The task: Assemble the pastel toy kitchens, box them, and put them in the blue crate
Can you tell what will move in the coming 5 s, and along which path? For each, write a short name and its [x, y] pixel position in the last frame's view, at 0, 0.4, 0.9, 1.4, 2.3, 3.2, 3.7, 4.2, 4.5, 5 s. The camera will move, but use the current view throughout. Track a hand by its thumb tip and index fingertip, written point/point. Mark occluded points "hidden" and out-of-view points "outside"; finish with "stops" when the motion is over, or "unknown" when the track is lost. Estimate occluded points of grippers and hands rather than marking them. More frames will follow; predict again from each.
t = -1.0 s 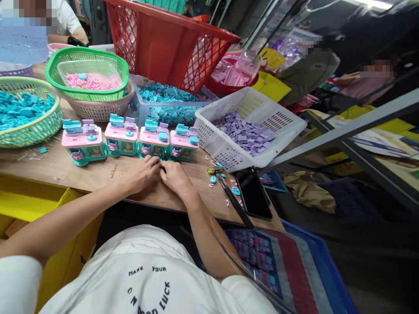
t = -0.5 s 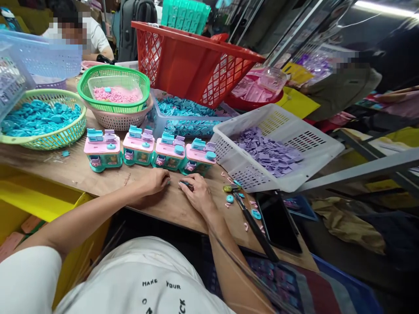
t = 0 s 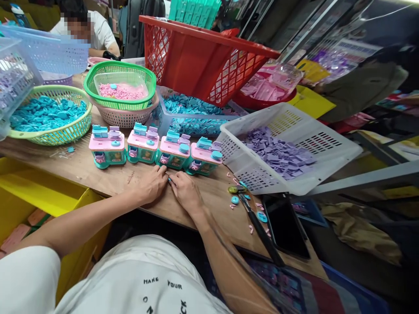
blue round toy lid: [170, 179] [143, 180] [143, 160] [151, 141] [162, 140] stops
blue round toy lid: hidden hidden [130, 170] [130, 170] [127, 174] [116, 144] [129, 141] stops
pink and teal toy kitchen: [108, 147] [108, 147] [108, 147] [108, 147] [108, 147] [111, 150] [105, 147] [118, 150] [121, 145] [121, 145]
clear tub of small pink parts: [121, 87] [121, 87] [121, 87] [121, 87] [121, 87] [121, 87] [121, 87] [121, 87] [116, 87] [125, 80]
left hand: [163, 181]/[163, 181] [140, 179]/[141, 182] [139, 162]/[144, 157] [145, 140]/[152, 139] [125, 176]/[128, 174] [109, 149]/[117, 144] [107, 152]/[97, 132] [105, 134]/[108, 128] [105, 94]/[103, 92] [121, 94]/[118, 97]
right hand: [170, 181]/[167, 183] [144, 180]/[143, 181] [143, 159]/[141, 161] [153, 141]/[148, 140] [130, 176]/[131, 178] [119, 146]/[117, 147] [118, 151]/[118, 136] [136, 132]/[134, 128] [135, 98]/[131, 97] [134, 83]/[134, 86]

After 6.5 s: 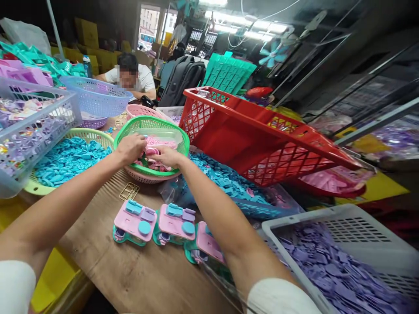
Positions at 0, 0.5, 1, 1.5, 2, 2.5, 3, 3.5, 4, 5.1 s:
clear tub of small pink parts: [157, 142] [156, 145] [177, 163] [177, 163] [177, 163] [155, 149] [151, 146] [157, 149] hidden hidden
pink oval toy basin: hidden hidden hidden hidden [237, 302] [237, 302] [237, 302] [237, 302] [237, 302] outside
right hand: [143, 157]/[146, 158] [147, 156]/[154, 160] [214, 298]/[210, 295] outside outside/[253, 311] [166, 150]/[159, 150] [154, 147]/[153, 146] [159, 138]/[158, 138] outside outside

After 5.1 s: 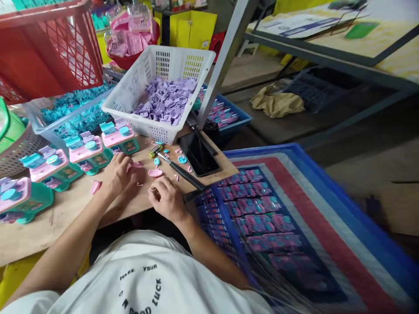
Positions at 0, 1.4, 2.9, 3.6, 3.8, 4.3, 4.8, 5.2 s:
pink oval toy basin: [136, 166] [133, 183] [132, 182] [131, 180] [126, 176] [119, 180] [102, 146] [109, 142]
left hand: [132, 167]/[133, 167] [135, 179]/[133, 182] [132, 179]/[132, 183] [131, 179]/[131, 182] [127, 176]/[127, 179] [120, 175]/[124, 177] [95, 147]/[100, 142] [104, 149]/[114, 145]
right hand: [152, 190]/[151, 194] [135, 179]/[138, 179] [136, 177]/[146, 178] [133, 177]/[140, 174] [131, 180]/[136, 177] [120, 171]/[125, 172] [109, 149]/[112, 149] [113, 142]/[113, 145]

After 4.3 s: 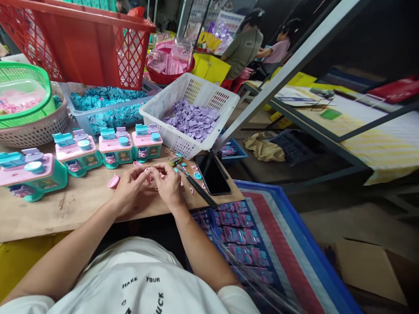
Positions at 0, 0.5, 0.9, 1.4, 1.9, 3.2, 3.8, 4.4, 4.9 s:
pink oval toy basin: [148, 175] [139, 138] [140, 137] [145, 137] stops
pink oval toy basin: [178, 181] [178, 181] [178, 181] [178, 181] hidden [149, 187] [147, 184] [149, 188] [139, 183]
left hand: [153, 171]/[151, 173] [138, 138]/[140, 135] [134, 142]/[142, 141] [143, 144]/[140, 149] [138, 178]/[141, 180] unknown
right hand: [152, 167]/[152, 169] [143, 144]/[142, 144] [145, 138]/[141, 141] [144, 140]/[138, 139] [172, 181]/[172, 179] [152, 179]/[148, 179] [157, 184]/[153, 181] [153, 184]/[149, 185] [150, 186]/[147, 190]

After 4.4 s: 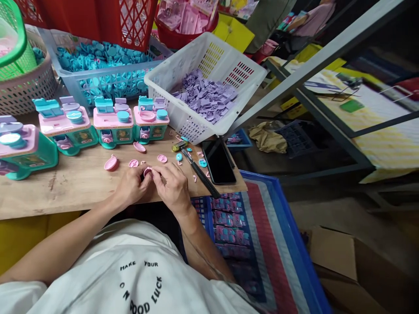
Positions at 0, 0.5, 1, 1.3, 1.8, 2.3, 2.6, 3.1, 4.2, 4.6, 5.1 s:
pink oval toy basin: [148, 173] [137, 167] [124, 160] [97, 126] [98, 126] [104, 121] stops
pink oval toy basin: [111, 163] [111, 163] [111, 163] [111, 163] [111, 163] [111, 163] [111, 163] [116, 165] [139, 156] [146, 153] [145, 160]
left hand: [149, 173]/[150, 179] [147, 177]/[149, 172] [132, 161]/[131, 168] [89, 124]/[104, 136] [88, 136]/[102, 122] [94, 135]/[104, 125] [130, 170]/[135, 167] [115, 163]/[112, 163] [133, 154]/[129, 153] [139, 153]/[139, 151] [143, 158]/[145, 158]
right hand: [154, 170]/[149, 170] [151, 171]/[147, 175] [129, 170]/[124, 162] [102, 135]/[101, 133] [102, 126]/[102, 128] [112, 128]/[104, 126] [142, 164]/[137, 161] [147, 169]/[145, 172] [140, 164]/[138, 168] [149, 158]/[147, 160] [151, 160]/[148, 165]

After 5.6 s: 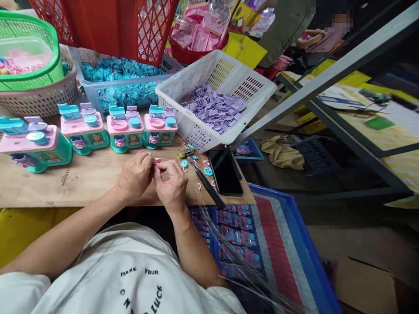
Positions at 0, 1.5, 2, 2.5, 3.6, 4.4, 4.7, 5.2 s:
pink and teal toy kitchen: [35, 146] [35, 146] [35, 146] [35, 146] [14, 161] [19, 155] [8, 154] outside
pink oval toy basin: [155, 162] [76, 133] stops
pink oval toy basin: hidden hidden hidden [133, 159] [1, 168] [6, 147] outside outside
left hand: [152, 162]/[154, 165] [54, 144]/[69, 132] [64, 135]/[69, 127] [126, 166]/[129, 160] outside/[11, 164] [3, 145]/[18, 144] [15, 144]/[21, 142] outside
right hand: [156, 165]/[154, 171] [73, 130]/[76, 134] [90, 129]/[83, 130] [132, 160]/[133, 164] [25, 173]/[24, 171] [30, 154]/[30, 155] [23, 161]/[31, 162] outside

